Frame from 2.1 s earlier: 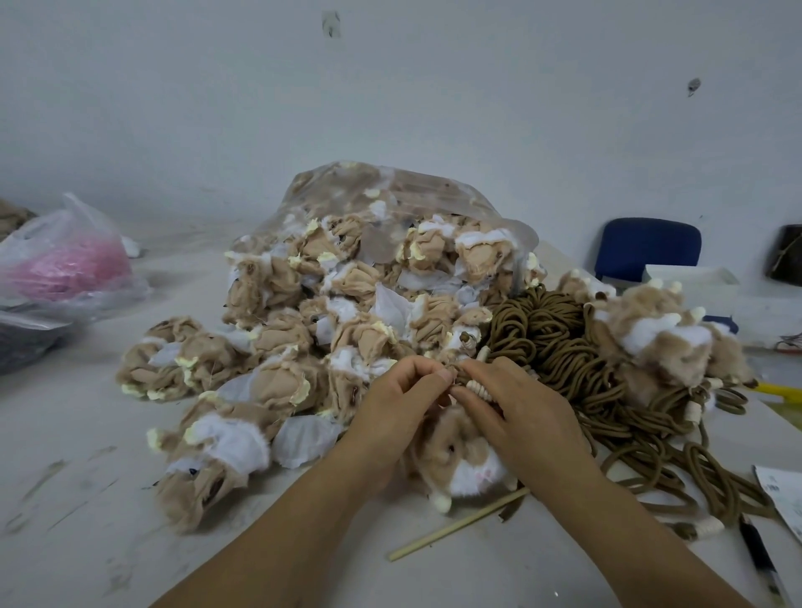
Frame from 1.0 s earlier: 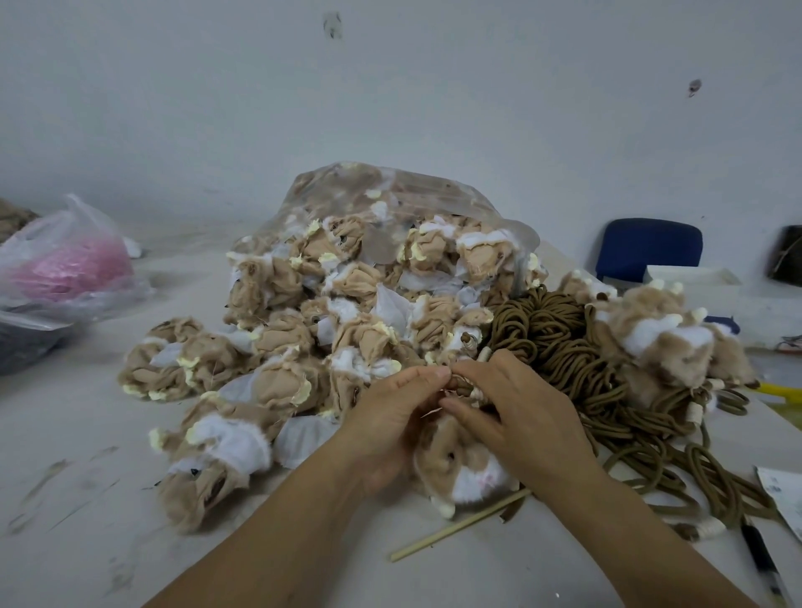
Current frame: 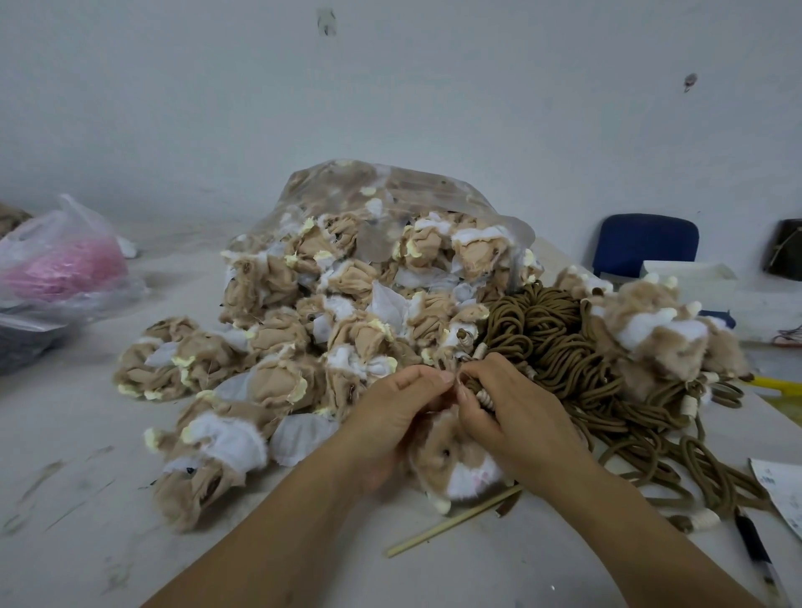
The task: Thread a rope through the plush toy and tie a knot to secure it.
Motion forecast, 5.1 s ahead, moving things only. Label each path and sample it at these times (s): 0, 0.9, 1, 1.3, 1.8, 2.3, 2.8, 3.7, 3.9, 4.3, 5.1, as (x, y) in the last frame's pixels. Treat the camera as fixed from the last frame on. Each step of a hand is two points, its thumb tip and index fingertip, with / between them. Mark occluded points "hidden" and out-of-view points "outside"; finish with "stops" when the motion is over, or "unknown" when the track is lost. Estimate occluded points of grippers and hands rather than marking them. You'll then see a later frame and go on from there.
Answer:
brown rope loop with white wrap and ring: (481, 397) (482, 405) (479, 402) (474, 397) (480, 391) (474, 398) (476, 402) (473, 400) (464, 394) (474, 388) (488, 383)
left hand: (457, 378)/(462, 389) (462, 381)/(462, 388) (454, 375)/(455, 385) (446, 371)/(439, 389) (459, 372)/(460, 372) (462, 380)/(466, 380) (460, 379)/(463, 381) (459, 372)/(463, 374) (448, 365)/(454, 364) (458, 366)/(462, 371) (455, 370)/(461, 369)
right hand: (455, 391)/(453, 383) (452, 397)/(449, 384) (447, 392)/(441, 369) (452, 394)/(430, 360) (459, 387)/(454, 383) (463, 376)/(464, 381) (469, 368)/(466, 373) (464, 370)/(463, 375) (458, 372)/(455, 360) (469, 364)/(467, 363) (461, 373)/(455, 372)

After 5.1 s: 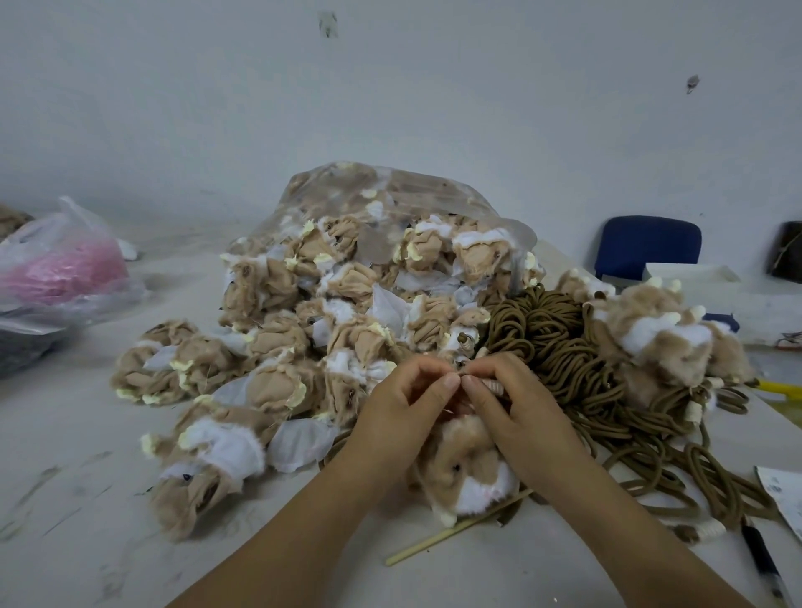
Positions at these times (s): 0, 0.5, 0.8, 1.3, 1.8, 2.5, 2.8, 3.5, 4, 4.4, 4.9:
tan and white plush hamster: (465, 468) (466, 473) (471, 481) (470, 484) (467, 485) (470, 492) (472, 487) (464, 454) (468, 462) (468, 469) (464, 470)
brown rope loop with white wrap and ring: (489, 389) (472, 392) (481, 397) (478, 396) (483, 400) (482, 402) (476, 384) (453, 370) (455, 377) (461, 387) (462, 380)
left hand: (455, 376)/(462, 375) (455, 382)/(464, 382) (463, 386)/(477, 385) (462, 388)/(473, 390) (464, 390)/(473, 390) (461, 397)/(464, 395) (459, 392)/(465, 386) (448, 392)/(445, 390) (435, 390)/(448, 355) (445, 404)/(467, 374) (443, 394)/(463, 359)
right hand: (461, 379)/(456, 378) (469, 372)/(466, 407) (475, 374)/(468, 411) (472, 376)/(468, 413) (480, 371)/(475, 402) (471, 376)/(466, 404) (486, 368)/(462, 367) (468, 415)/(458, 415) (459, 421)/(477, 436) (452, 428)/(445, 439) (446, 419)/(461, 443)

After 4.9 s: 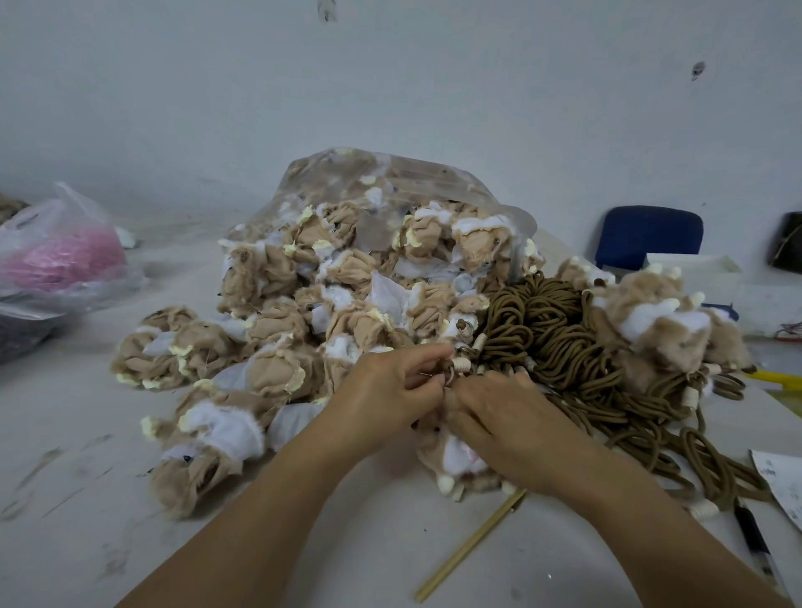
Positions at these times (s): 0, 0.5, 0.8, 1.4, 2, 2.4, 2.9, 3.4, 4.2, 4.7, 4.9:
left hand: (441, 378)/(461, 344) (433, 367)/(446, 339) (438, 378)/(455, 347) (439, 382)/(456, 350) (437, 377)/(453, 345) (436, 378)/(452, 344) (435, 376)/(450, 345) (434, 385)/(451, 351) (448, 375)/(460, 345) (450, 358)/(460, 338) (444, 356)/(464, 344)
right hand: (444, 403)/(458, 427) (439, 396)/(444, 394) (446, 392)/(438, 402) (455, 390)/(445, 390) (452, 391)/(448, 386) (452, 396)/(442, 398) (451, 399)/(440, 400) (448, 398)/(439, 395) (454, 378)/(447, 355) (451, 375)/(447, 367) (452, 374)/(454, 373)

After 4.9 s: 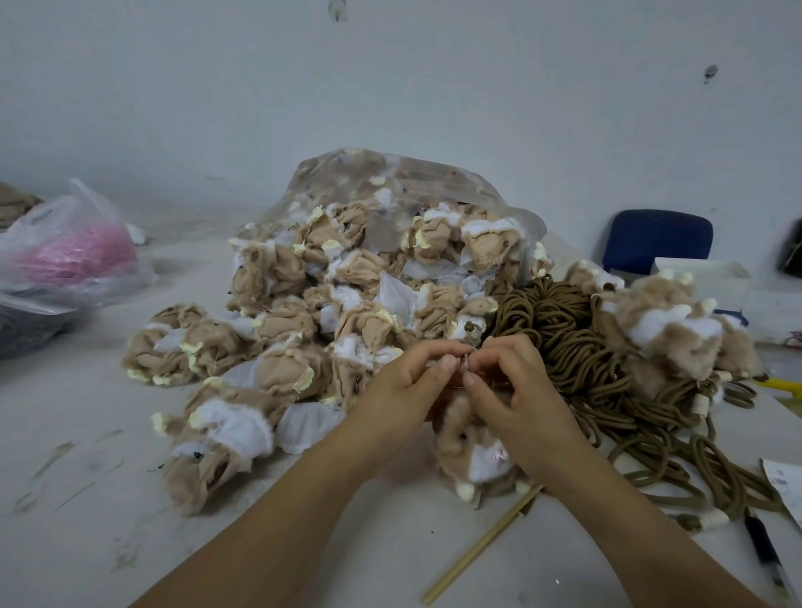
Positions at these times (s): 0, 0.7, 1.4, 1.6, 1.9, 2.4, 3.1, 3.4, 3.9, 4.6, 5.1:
tan and white plush hamster: (479, 449) (479, 448) (484, 449) (491, 447) (468, 436) (441, 441) (438, 410) (436, 409) (443, 400) (440, 408) (450, 420)
brown rope loop with white wrap and ring: (476, 371) (481, 370) (501, 380) (507, 378) (503, 373) (499, 381) (493, 364) (489, 363) (492, 362) (488, 365) (495, 415)
left hand: (453, 357)/(474, 346) (464, 376)/(472, 371) (466, 364)/(469, 367) (493, 455)/(491, 429) (461, 383)/(467, 392) (466, 385)/(461, 384) (464, 372)/(447, 390) (458, 369)/(444, 389) (452, 361)/(445, 373) (460, 370)/(457, 376) (463, 365)/(470, 364)
right hand: (461, 376)/(463, 375) (481, 369)/(454, 382) (509, 361)/(486, 385) (516, 359)/(497, 383) (504, 365)/(503, 386) (481, 373)/(495, 383) (482, 369)/(495, 375) (474, 371)/(487, 377) (484, 367)/(494, 371) (473, 373)/(489, 379) (480, 366)/(473, 363)

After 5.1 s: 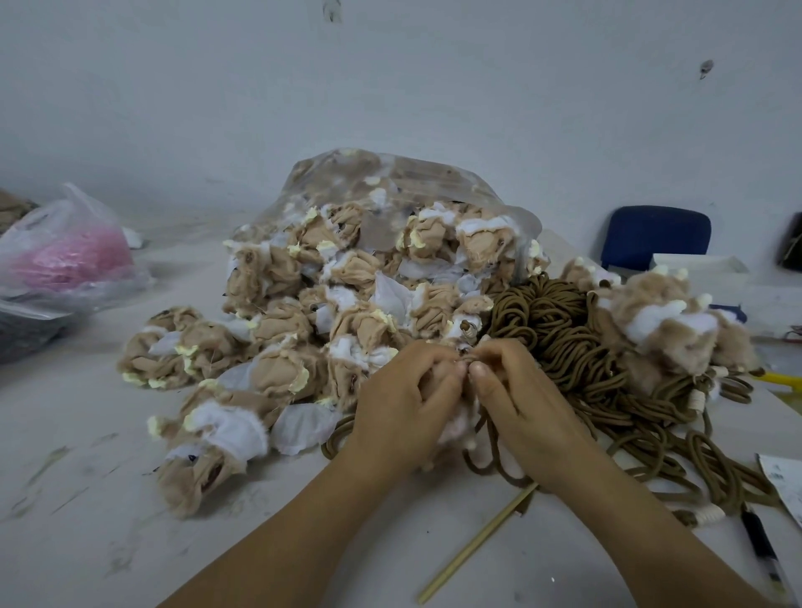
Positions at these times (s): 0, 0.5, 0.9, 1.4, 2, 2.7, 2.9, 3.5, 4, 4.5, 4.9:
tan and white plush hamster: (445, 420) (432, 440) (432, 448) (433, 448) (415, 460) (407, 469) (403, 475) (399, 481) (398, 480) (398, 483) (411, 473)
brown rope loop with white wrap and ring: (489, 414) (484, 391) (487, 394) (498, 389) (493, 406) (497, 417) (495, 414) (489, 410) (486, 412) (494, 404) (520, 432)
left hand: (457, 364)/(464, 363) (443, 366)/(450, 383) (450, 368)/(456, 380) (457, 366)/(453, 368) (436, 376)/(438, 379) (434, 377)/(436, 384) (433, 383)/(435, 390) (429, 387)/(437, 399) (428, 381)/(438, 397) (433, 388)/(439, 401) (437, 385)/(452, 380)
right hand: (474, 365)/(467, 362) (446, 392)/(443, 366) (447, 398)/(448, 374) (456, 390)/(464, 371) (452, 404)/(448, 388) (449, 404)/(439, 395) (449, 404)/(436, 396) (448, 408)/(438, 398) (445, 411)/(435, 400) (454, 403)/(442, 385) (479, 380)/(465, 368)

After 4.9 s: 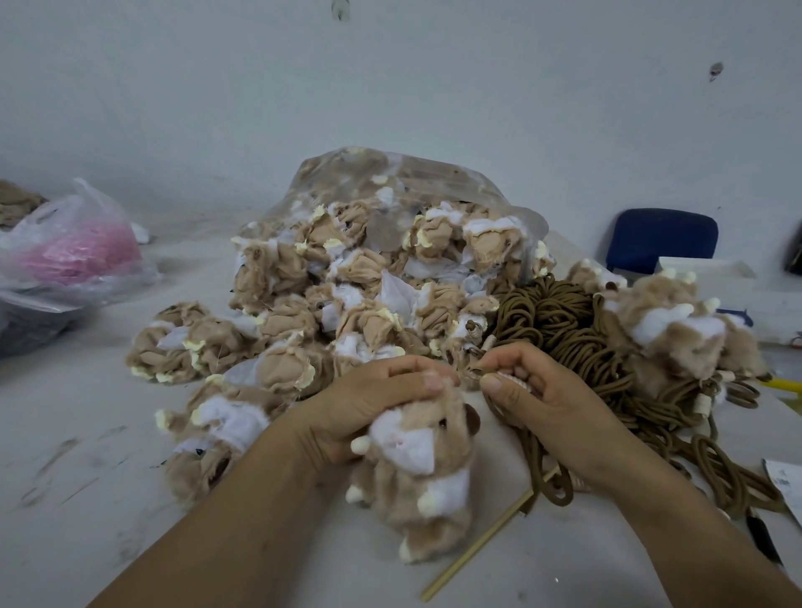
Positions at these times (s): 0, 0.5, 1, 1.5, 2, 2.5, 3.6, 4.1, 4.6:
tan and white plush hamster: (416, 471) (440, 445) (451, 423) (456, 422) (458, 419) (458, 422) (455, 419) (436, 413) (452, 424)
brown rope loop with white wrap and ring: (526, 432) (524, 429) (520, 426) (523, 423) (528, 422) (526, 425) (521, 390) (500, 393) (375, 370)
left hand: (444, 384)/(458, 379) (453, 374)/(447, 373) (461, 374)/(457, 370) (464, 370)/(462, 370) (462, 368)/(460, 369) (467, 370)/(469, 363) (467, 370)/(468, 357) (423, 334)/(450, 340) (426, 338)/(446, 349)
right hand: (487, 380)/(472, 368) (486, 381)/(475, 367) (486, 378)/(471, 366) (493, 373)/(476, 361) (502, 370)/(489, 361) (492, 376)/(478, 366) (482, 367)/(490, 341) (514, 350)/(482, 371) (459, 389)/(470, 399)

